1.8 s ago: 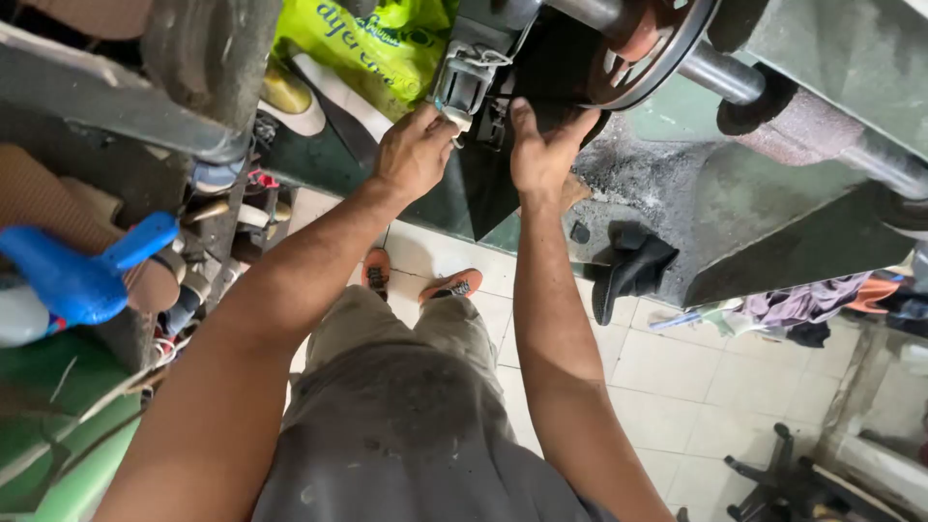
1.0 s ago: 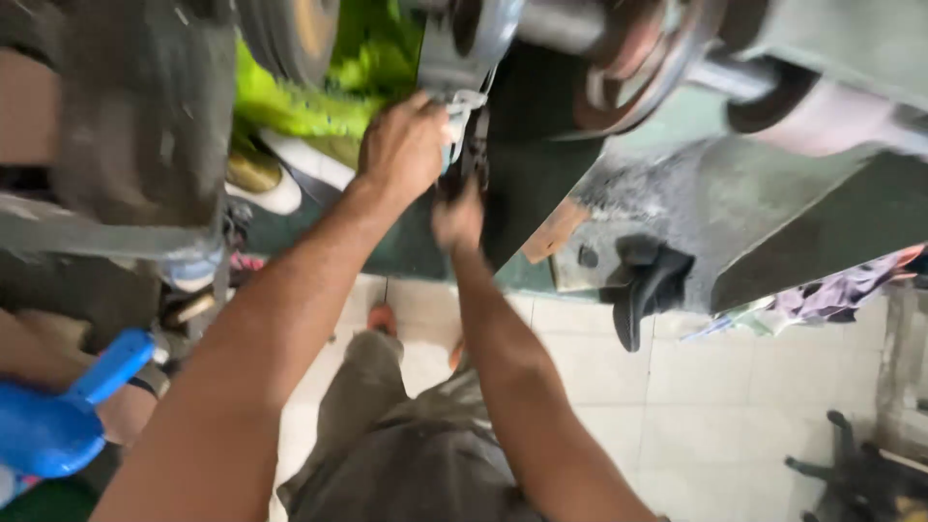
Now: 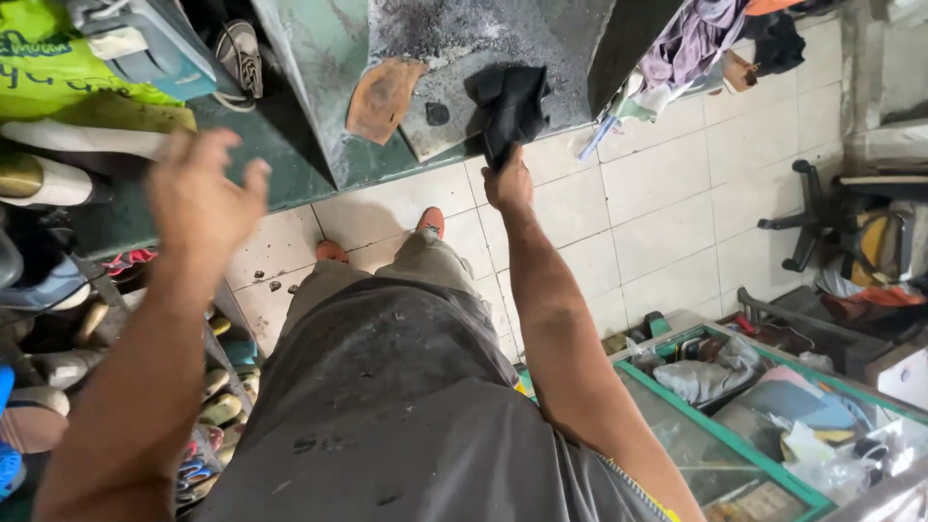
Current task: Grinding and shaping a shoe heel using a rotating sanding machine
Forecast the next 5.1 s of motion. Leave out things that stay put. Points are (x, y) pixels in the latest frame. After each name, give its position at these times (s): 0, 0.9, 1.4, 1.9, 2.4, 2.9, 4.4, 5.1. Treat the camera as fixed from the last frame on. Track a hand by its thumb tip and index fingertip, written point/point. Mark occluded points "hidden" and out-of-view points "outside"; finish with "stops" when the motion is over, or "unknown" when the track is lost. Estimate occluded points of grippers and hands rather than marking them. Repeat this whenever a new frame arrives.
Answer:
black heeled ankle boot: (509, 109) (478, 66) outside outside outside stops
left hand: (255, 159)/(236, 142) (491, 122)/(463, 80) (468, 21)/outside outside outside outside outside outside
right hand: (485, 169)/(514, 144) (509, 116)/(513, 90) (472, 6)/outside outside outside outside outside outside

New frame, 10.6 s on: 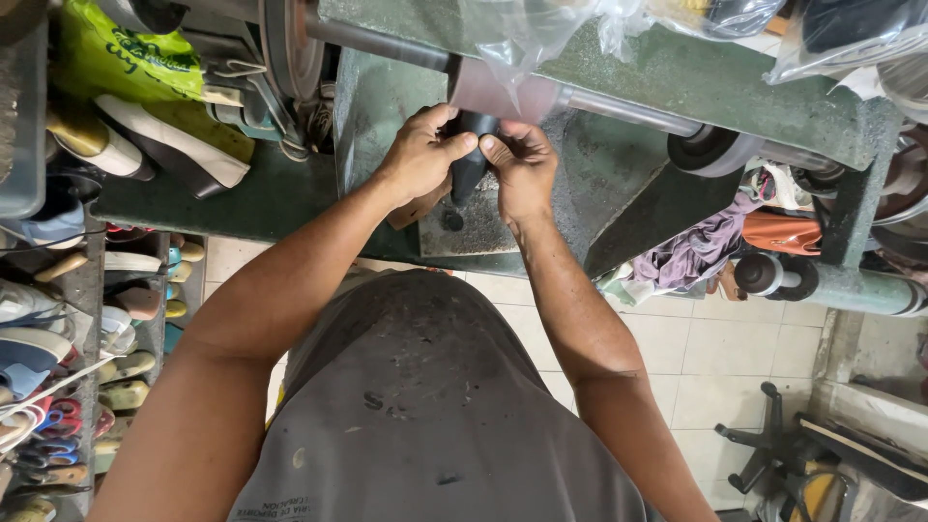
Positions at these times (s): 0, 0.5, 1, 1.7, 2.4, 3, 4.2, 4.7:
black heeled ankle boot: (471, 152) (474, 154) (475, 159) (473, 152) (476, 237) (464, 218) (481, 176) (481, 185)
left hand: (476, 133)/(469, 113) (477, 142)/(471, 117) (474, 146)/(463, 117) (474, 137)/(473, 113) (426, 209)/(455, 174) (470, 170)/(477, 147) (467, 100)/(477, 108) (465, 110)/(481, 115)
right hand: (480, 136)/(499, 128) (485, 144)/(503, 133) (489, 150)/(508, 136) (484, 142)/(501, 129) (525, 232)/(482, 212) (486, 169)/(486, 151) (496, 126)/(494, 123) (496, 132)/(495, 125)

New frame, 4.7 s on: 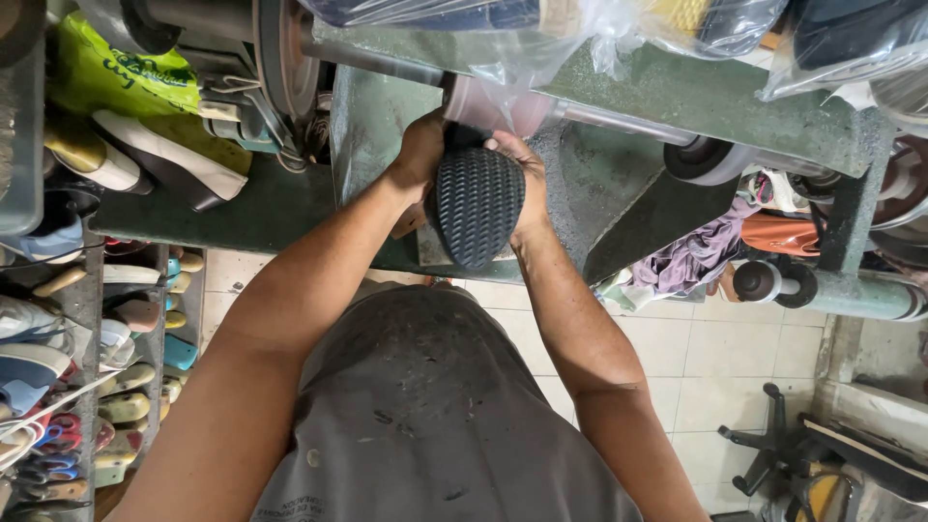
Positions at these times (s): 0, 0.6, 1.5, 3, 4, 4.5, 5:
black heeled ankle boot: (477, 196) (473, 224) (473, 192) (477, 198) (535, 192) (552, 176) (558, 171)
left hand: (460, 122)/(475, 127) (477, 146)/(480, 148) (452, 114)/(461, 115) (464, 118)/(479, 125) (490, 190)/(480, 157) (508, 175)/(495, 139) (512, 164)/(501, 136)
right hand: (491, 143)/(490, 136) (489, 165)/(492, 145) (485, 133)/(488, 144) (490, 137)/(495, 147) (618, 203)/(638, 158) (645, 176)/(662, 144) (644, 170)/(658, 148)

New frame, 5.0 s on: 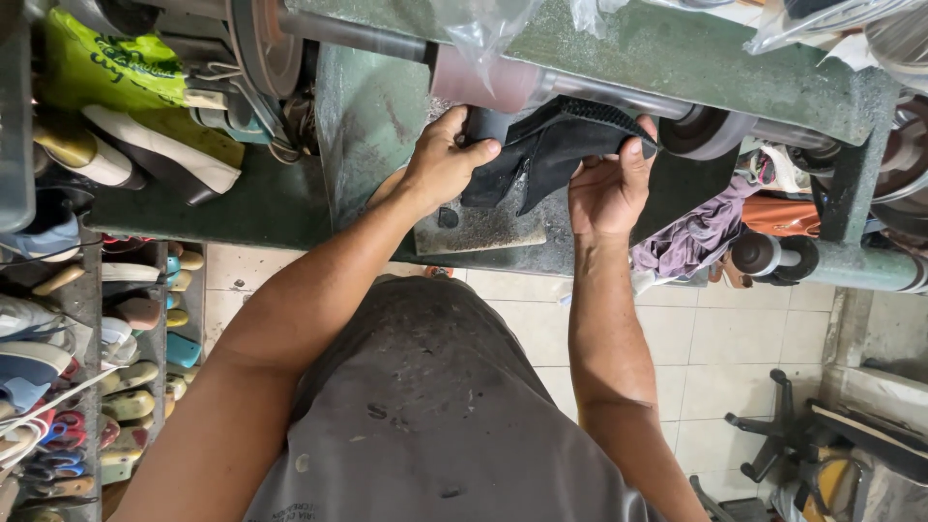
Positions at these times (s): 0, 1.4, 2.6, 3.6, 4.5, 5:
black heeled ankle boot: (548, 148) (548, 157) (436, 205) (442, 167) (445, 161) (462, 186)
left hand: (501, 143)/(489, 114) (500, 153)/(492, 126) (432, 150)/(437, 127) (415, 104)/(407, 81) (436, 99)/(420, 76) (452, 114)/(435, 88)
right hand: (636, 144)/(650, 120) (647, 158)/(660, 132) (472, 172)/(475, 140) (455, 118)/(446, 105) (458, 128)/(457, 116) (476, 146)/(478, 137)

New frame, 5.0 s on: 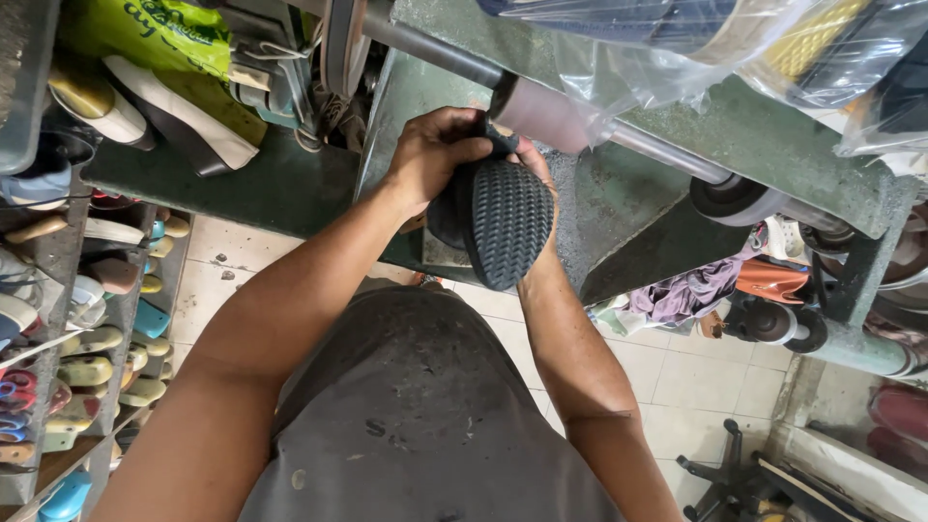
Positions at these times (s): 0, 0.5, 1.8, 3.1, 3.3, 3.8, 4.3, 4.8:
black heeled ankle boot: (496, 212) (490, 186) (463, 155) (461, 138) (465, 142) (479, 149) (473, 142) (467, 137)
left hand: (506, 144)/(493, 116) (479, 128)/(468, 98) (465, 198)/(448, 157) (459, 164)/(448, 112) (463, 162)/(453, 112) (480, 179)/(471, 127) (472, 158)/(465, 109) (465, 166)/(454, 117)
right hand: (512, 174)/(516, 166) (505, 155)/(512, 148) (475, 188)/(494, 166) (464, 154)/(490, 134) (471, 154)/(497, 136) (487, 167)/(512, 150) (479, 155)/(503, 138) (471, 161)/(499, 141)

